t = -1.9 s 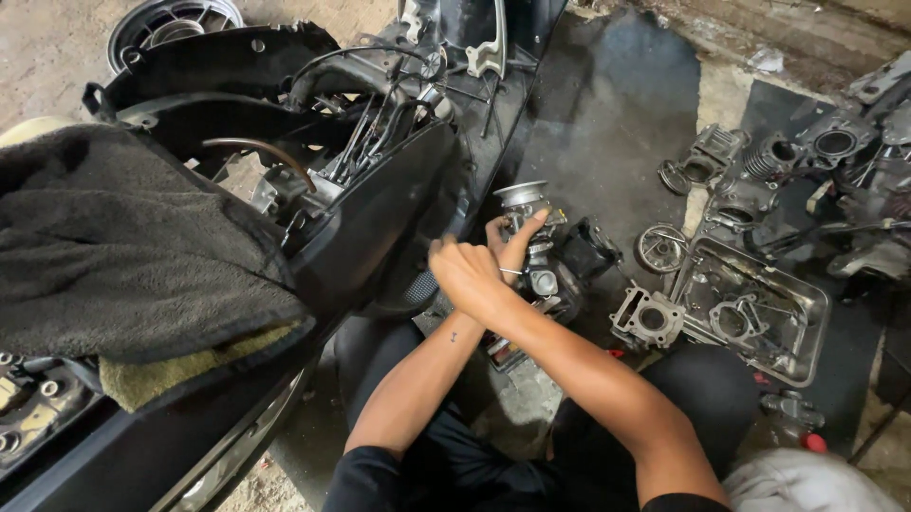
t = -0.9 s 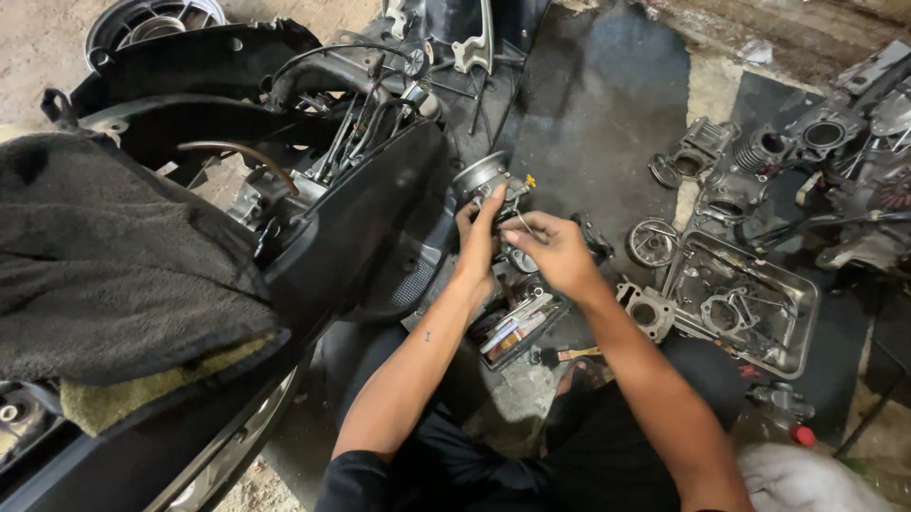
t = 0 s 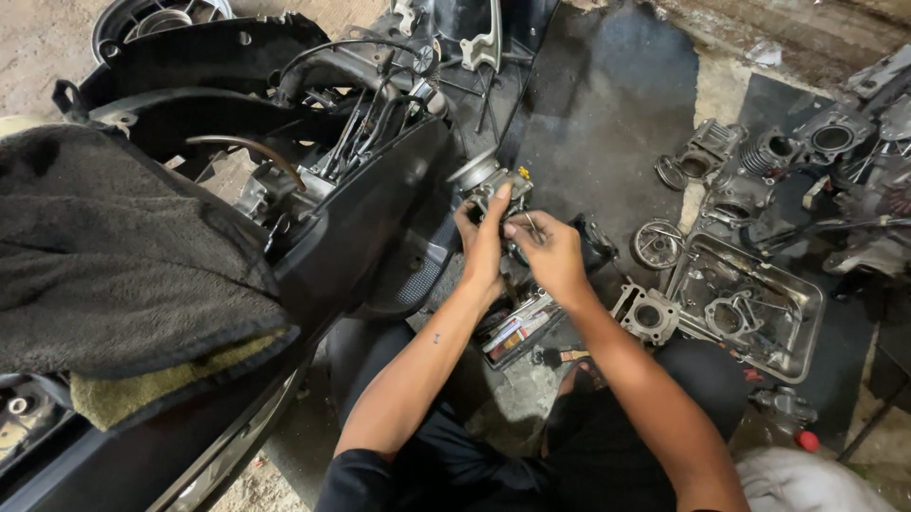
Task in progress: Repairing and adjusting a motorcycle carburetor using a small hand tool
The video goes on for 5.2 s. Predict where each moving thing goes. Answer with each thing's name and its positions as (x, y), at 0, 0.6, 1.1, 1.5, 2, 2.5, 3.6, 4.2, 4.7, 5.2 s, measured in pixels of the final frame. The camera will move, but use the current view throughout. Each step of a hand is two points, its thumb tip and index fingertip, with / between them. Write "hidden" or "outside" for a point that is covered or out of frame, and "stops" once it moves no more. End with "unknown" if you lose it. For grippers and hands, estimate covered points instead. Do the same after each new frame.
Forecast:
silver carburetor with flared intake: (501, 209) (501, 209) (508, 215) (513, 218) (512, 220) (514, 221) (518, 223) stops
small metal hex key: (531, 225) (515, 228) (562, 215) (547, 213) (549, 225) (545, 229) (549, 228) (554, 228) stops
left hand: (506, 189)/(478, 199) (505, 186)/(481, 198) (507, 190)/(487, 205) (509, 195)/(489, 210) (510, 196)/(489, 210) (511, 197)/(489, 211) (517, 200)/(493, 212) stops
right hand: (512, 232)/(509, 225) (508, 235)/(515, 231) (579, 200)/(564, 211) (557, 206)/(544, 219) (528, 225)/(536, 225) (521, 226)/(534, 226) (524, 238)/(518, 229) (524, 231)/(524, 223) (546, 234)/(533, 238) (549, 226)/(536, 233)

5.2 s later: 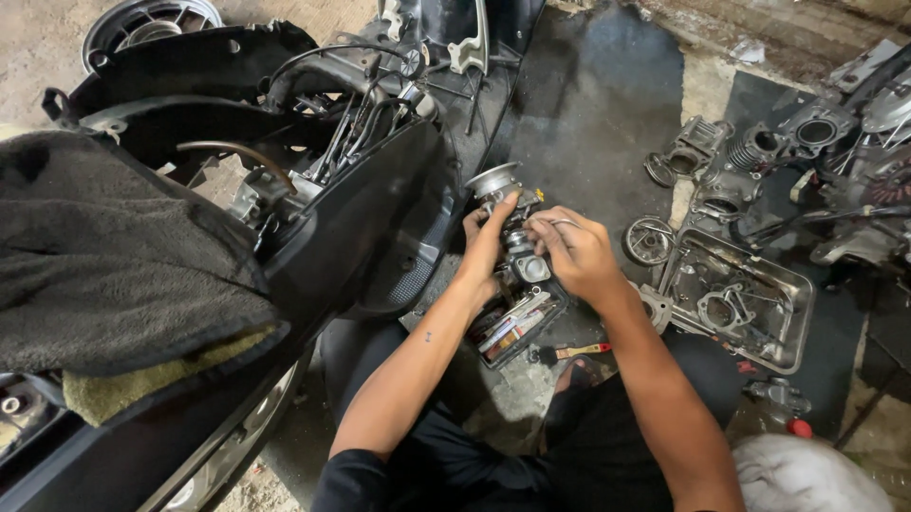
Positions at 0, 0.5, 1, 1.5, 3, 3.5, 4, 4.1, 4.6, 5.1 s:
silver carburetor with flared intake: (514, 222) (515, 223) (513, 224) (515, 226) (518, 230) (517, 230) (520, 231) (519, 231) (526, 218) (563, 198)
small metal hex key: (548, 223) (547, 222) (545, 225) (531, 241) (541, 218) (526, 243) (541, 214) (541, 214) (552, 215) (626, 219)
left hand: (510, 195)/(489, 207) (514, 196)/(490, 210) (516, 198)/(492, 211) (514, 200)/(494, 212) (520, 202)/(495, 215) (518, 205)/(494, 216) (528, 203)/(498, 214) (527, 203)/(498, 214) (525, 194)/(497, 208) (562, 174)/(522, 183)
right hand: (538, 221)/(525, 228) (535, 221)/(522, 227) (527, 222)/(543, 182) (544, 239)/(521, 241) (542, 219)/(544, 225) (546, 246)/(531, 236) (533, 219)/(539, 240) (549, 212)/(533, 220) (560, 215)/(558, 213) (642, 228)/(608, 205)

